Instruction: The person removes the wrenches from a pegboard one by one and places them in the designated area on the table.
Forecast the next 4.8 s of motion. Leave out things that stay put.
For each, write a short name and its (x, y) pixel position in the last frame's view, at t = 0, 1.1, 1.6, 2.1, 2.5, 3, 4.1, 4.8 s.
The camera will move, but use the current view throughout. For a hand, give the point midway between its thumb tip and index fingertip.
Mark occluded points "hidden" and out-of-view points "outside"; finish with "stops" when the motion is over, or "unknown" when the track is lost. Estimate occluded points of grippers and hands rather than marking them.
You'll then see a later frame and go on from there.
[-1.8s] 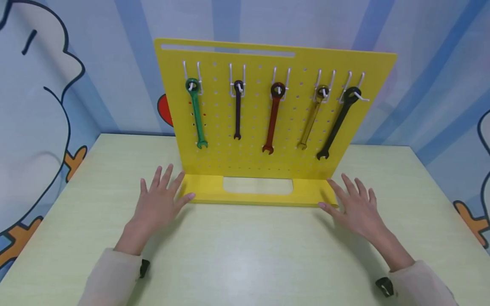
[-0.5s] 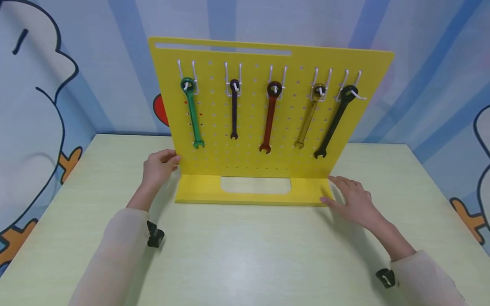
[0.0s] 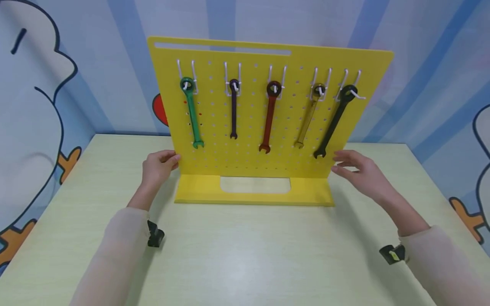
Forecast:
large black wrench: (335, 122) (334, 126) (337, 130) (342, 133) (346, 135) (350, 143) (309, 191) (283, 206)
right hand: (326, 159) (324, 131) (328, 135) (331, 137) (335, 141) (338, 147) (303, 185) (279, 197)

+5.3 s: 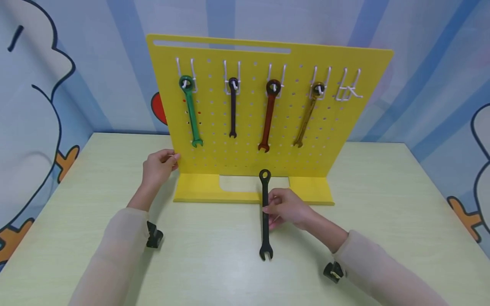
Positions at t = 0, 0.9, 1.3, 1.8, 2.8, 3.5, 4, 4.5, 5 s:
large black wrench: (265, 215) (229, 234) (218, 241) (211, 248) (196, 250) stops
right hand: (262, 205) (229, 222) (220, 229) (213, 235) (206, 229) (217, 222) (228, 213) (246, 195) (265, 178)

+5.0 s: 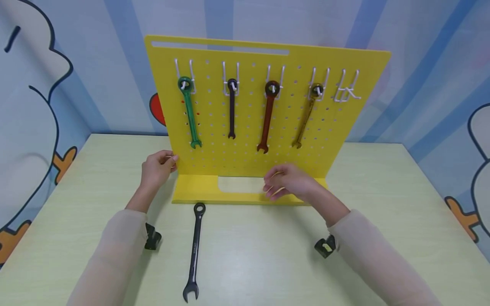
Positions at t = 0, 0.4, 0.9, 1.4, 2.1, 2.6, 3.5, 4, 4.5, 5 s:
gold wrench: (307, 116) (307, 116) (307, 116) (307, 116) (306, 119) (310, 124) (312, 130) (315, 132) (310, 135) (292, 158)
right hand: (264, 179) (279, 161) (295, 143) (303, 130) (300, 127) (303, 129) (306, 135) (308, 137) (304, 142) (288, 160)

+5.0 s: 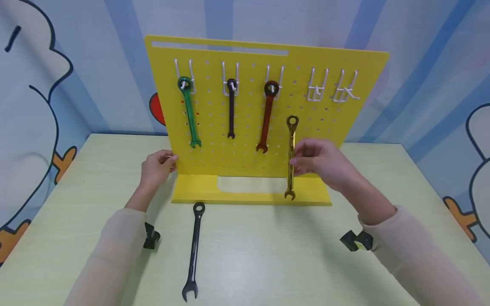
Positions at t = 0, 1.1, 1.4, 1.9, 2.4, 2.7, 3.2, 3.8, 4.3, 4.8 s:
gold wrench: (291, 158) (249, 220) (242, 229) (231, 239) (224, 241) (221, 241) stops
right hand: (287, 160) (248, 214) (241, 221) (232, 231) (226, 233) (223, 232) (222, 232) (222, 231) (226, 227) (230, 219)

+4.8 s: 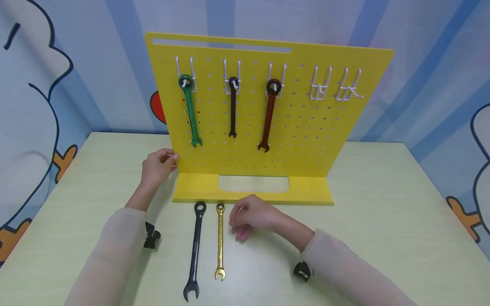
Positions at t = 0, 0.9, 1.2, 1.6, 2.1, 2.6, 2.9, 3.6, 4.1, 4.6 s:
red wrench: (269, 116) (269, 116) (269, 116) (269, 116) (269, 116) (269, 116) (269, 116) (271, 121) (272, 123) (272, 125)
right hand: (231, 218) (246, 185) (255, 165) (265, 149) (271, 135) (271, 129) (270, 128) (268, 132) stops

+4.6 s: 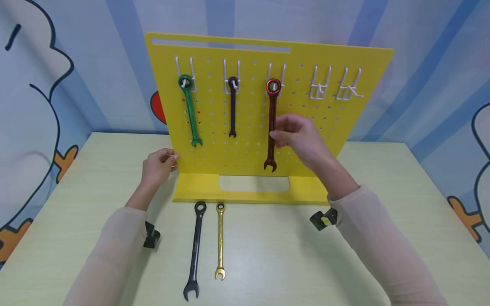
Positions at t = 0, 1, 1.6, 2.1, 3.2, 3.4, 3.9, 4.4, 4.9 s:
red wrench: (272, 125) (274, 128) (276, 131) (275, 138) (267, 183) (264, 194) (257, 215) (248, 236) (244, 246)
right hand: (269, 133) (271, 136) (272, 139) (272, 146) (264, 183) (262, 191) (255, 210) (247, 228) (244, 238)

